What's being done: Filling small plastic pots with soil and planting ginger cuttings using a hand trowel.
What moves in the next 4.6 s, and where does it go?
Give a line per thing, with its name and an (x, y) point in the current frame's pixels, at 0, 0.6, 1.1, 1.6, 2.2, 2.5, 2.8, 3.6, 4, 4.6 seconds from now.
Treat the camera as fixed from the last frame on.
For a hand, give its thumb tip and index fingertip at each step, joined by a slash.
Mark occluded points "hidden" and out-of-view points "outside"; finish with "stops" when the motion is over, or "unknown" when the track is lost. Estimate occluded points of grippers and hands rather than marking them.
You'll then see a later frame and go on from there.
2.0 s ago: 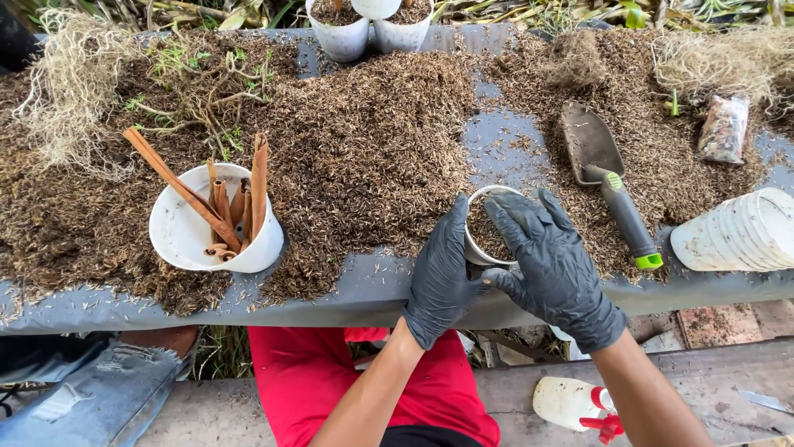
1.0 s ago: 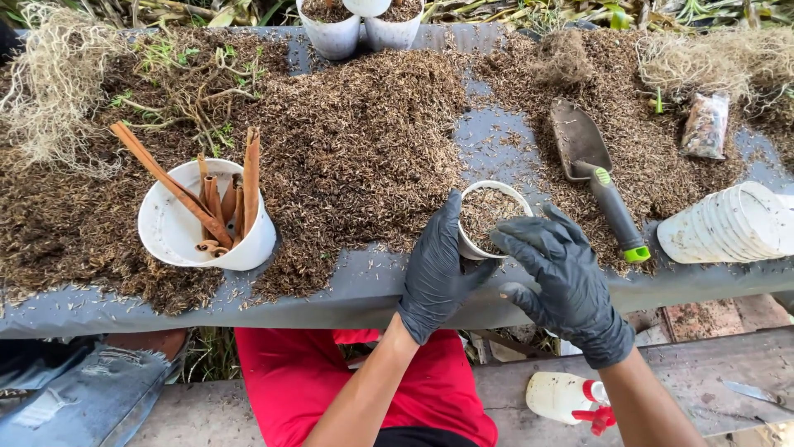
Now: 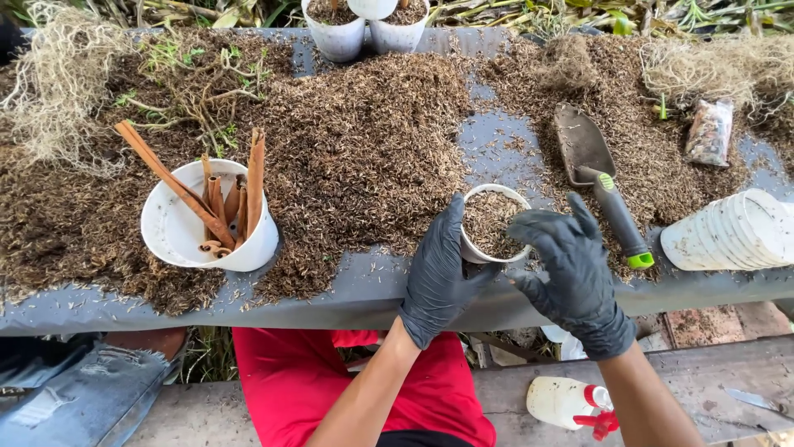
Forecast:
small white plastic pot filled with soil: (495, 223) (491, 222) (494, 222) (492, 221) (491, 224) (524, 205) (549, 223) (578, 258) (542, 213) (537, 206)
left hand: (504, 259)/(459, 193) (501, 259)/(458, 194) (502, 262)/(460, 194) (496, 258)/(454, 196) (465, 251)/(439, 197) (449, 242)/(439, 199) (440, 238)/(439, 203) (442, 238)/(442, 206) (442, 236)/(441, 204) (447, 241)/(445, 208)
right hand: (503, 276)/(505, 225) (486, 284)/(492, 208) (480, 281)/(480, 217) (467, 269)/(462, 214) (475, 267)/(517, 168) (507, 242)/(556, 156) (530, 254)/(576, 175) (558, 286)/(594, 206) (520, 240)/(561, 166) (551, 271)/(618, 199)

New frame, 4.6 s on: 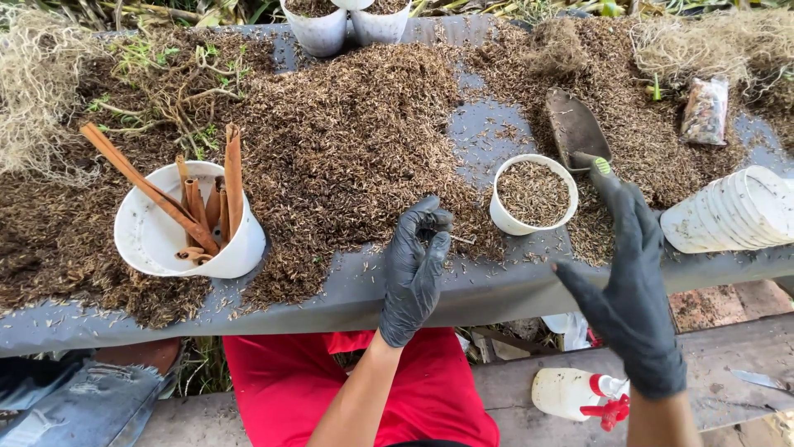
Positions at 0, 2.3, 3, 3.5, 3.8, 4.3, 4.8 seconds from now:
small white plastic pot filled with soil: (533, 195) (533, 195) (525, 189) (519, 179) stops
left hand: (442, 235)/(437, 200) (455, 235)/(455, 209) (444, 235)/(446, 208) (455, 252)/(452, 219) (367, 282)/(356, 266) (190, 263)/(169, 244) (186, 234)/(150, 195)
right hand: (551, 260)/(618, 181) (663, 365)/(690, 318) (502, 212)/(573, 145) (496, 199)/(565, 141) (499, 203)/(574, 143) stops

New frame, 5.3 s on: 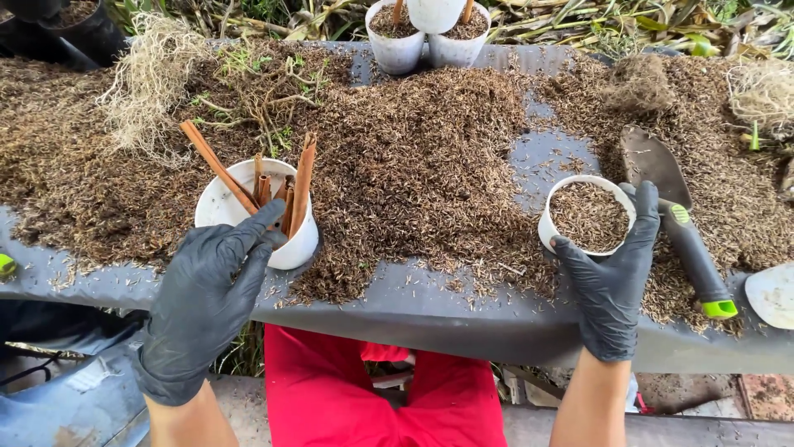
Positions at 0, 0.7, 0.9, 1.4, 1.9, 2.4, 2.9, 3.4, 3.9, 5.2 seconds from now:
small white plastic pot filled with soil: (587, 217) (583, 215) (582, 215) (582, 214) (586, 213) (582, 209) (582, 209) (590, 218) (555, 185) (547, 168)
rolled cinnamon stick: (275, 223) (203, 215) (208, 214) (241, 212) (250, 212) (484, 216) (653, 219) (686, 238) (665, 235) (580, 132)
left hand: (269, 251)/(277, 204) (140, 208)/(123, 198) (142, 206)/(131, 196) (185, 227)/(201, 198) (196, 226)/(207, 220) (529, 220)/(567, 186) (636, 227)/(685, 179) (600, 269)/(607, 166) (574, 229)/(560, 145) (572, 201)/(541, 132)
right hand: (555, 236)/(647, 185) (555, 234)/(639, 185) (555, 234)/(637, 184) (554, 232)/(636, 182) (567, 236)/(649, 182) (632, 245)/(632, 214) (632, 257)/(641, 246) (667, 241)/(658, 231) (644, 230)/(660, 221) (584, 123)/(627, 79)

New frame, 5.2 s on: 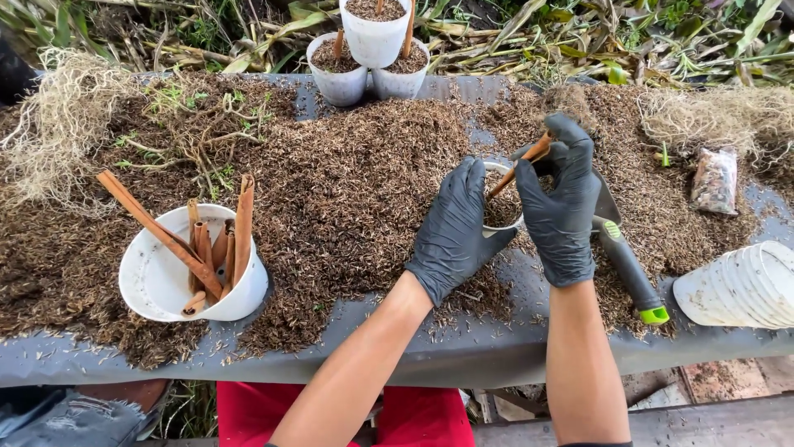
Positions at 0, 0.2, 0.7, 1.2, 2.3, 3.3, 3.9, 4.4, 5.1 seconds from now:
rolled cinnamon stick: (519, 166) (517, 166) (519, 169) (510, 170) (506, 171) (500, 177) stops
left hand: (518, 228)/(483, 164) (517, 228)/(483, 164) (515, 223)/(485, 170) (515, 222)/(483, 168) (514, 223)/(483, 170) (508, 234)/(477, 160) (503, 227)/(482, 162) (499, 228)/(481, 169) (482, 223)/(484, 214)
right hand: (521, 157)/(554, 118) (517, 157)/(548, 118) (519, 162)/(545, 125) (512, 166)/(532, 129) (500, 168)/(521, 138) (500, 169)/(515, 149) (503, 167)/(510, 151) (497, 171)/(505, 150) (537, 157)/(511, 176)

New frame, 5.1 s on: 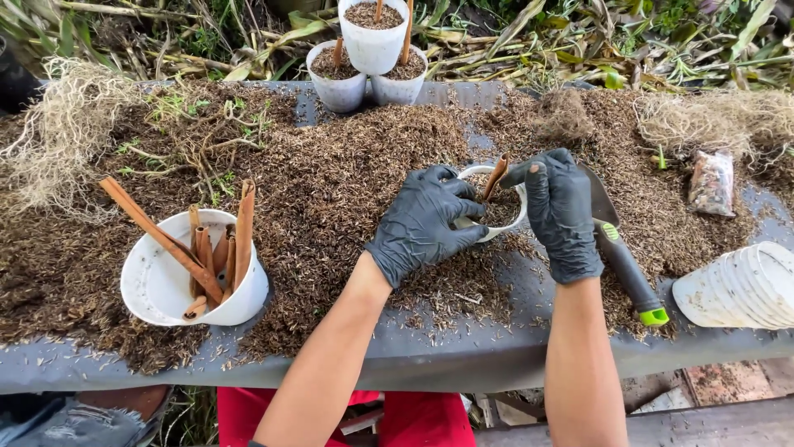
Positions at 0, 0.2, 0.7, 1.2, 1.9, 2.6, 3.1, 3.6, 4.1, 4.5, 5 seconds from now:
left hand: (480, 225)/(482, 216) (482, 227)/(481, 213) (487, 228)/(481, 210) (488, 225)/(481, 198) (488, 228)/(486, 190) (486, 224)/(487, 188) (487, 225)/(487, 190) (489, 227)/(490, 191) (488, 229)/(496, 203) stops
right hand: (533, 159)/(508, 179) (525, 160)/(497, 181) (520, 162)/(501, 184) (524, 160)/(502, 177) (510, 213)/(492, 203) (509, 211)/(490, 187) (505, 208)/(489, 179) (500, 212)/(488, 185) (504, 227)/(488, 201) (503, 223)/(491, 199) (504, 212)/(493, 192)

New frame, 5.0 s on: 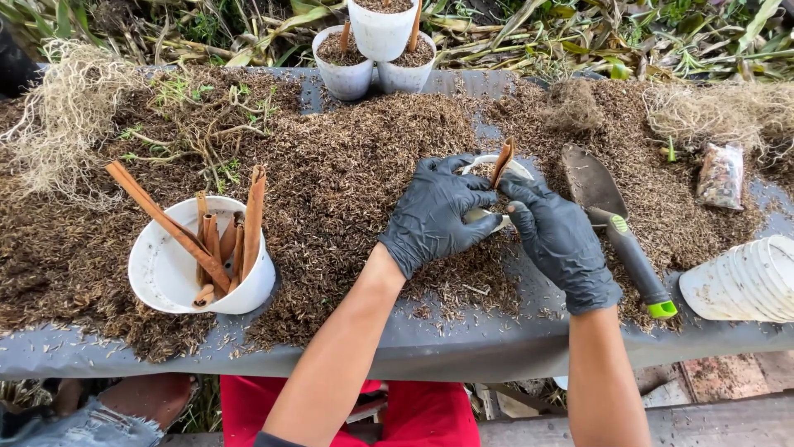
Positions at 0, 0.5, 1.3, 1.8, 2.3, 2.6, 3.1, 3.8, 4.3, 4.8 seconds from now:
small white plastic pot filled with soil: (498, 191) (495, 193) (498, 193) (501, 192) (513, 193) (510, 194) (503, 196) stops
rolled cinnamon stick: (501, 164) (501, 164) (501, 164) (505, 165) (522, 170) (518, 171) (512, 178) stops
left hand: (500, 216)/(508, 195) (489, 209)/(495, 194) (476, 191)/(489, 165) (469, 189)/(483, 162) (473, 184)/(477, 164) (474, 192)/(483, 172) (491, 205)/(503, 178) (496, 209)/(505, 184) (493, 207)/(504, 182) (498, 206)/(507, 175)
right hand: (516, 204)/(504, 184) (519, 200)/(505, 176) (525, 196)/(527, 188) (478, 231)/(514, 145) (481, 227)/(530, 149) (483, 229)/(523, 160) (479, 234)/(506, 167) (511, 183)/(512, 180) (517, 194)/(518, 195) (519, 190)/(509, 185)

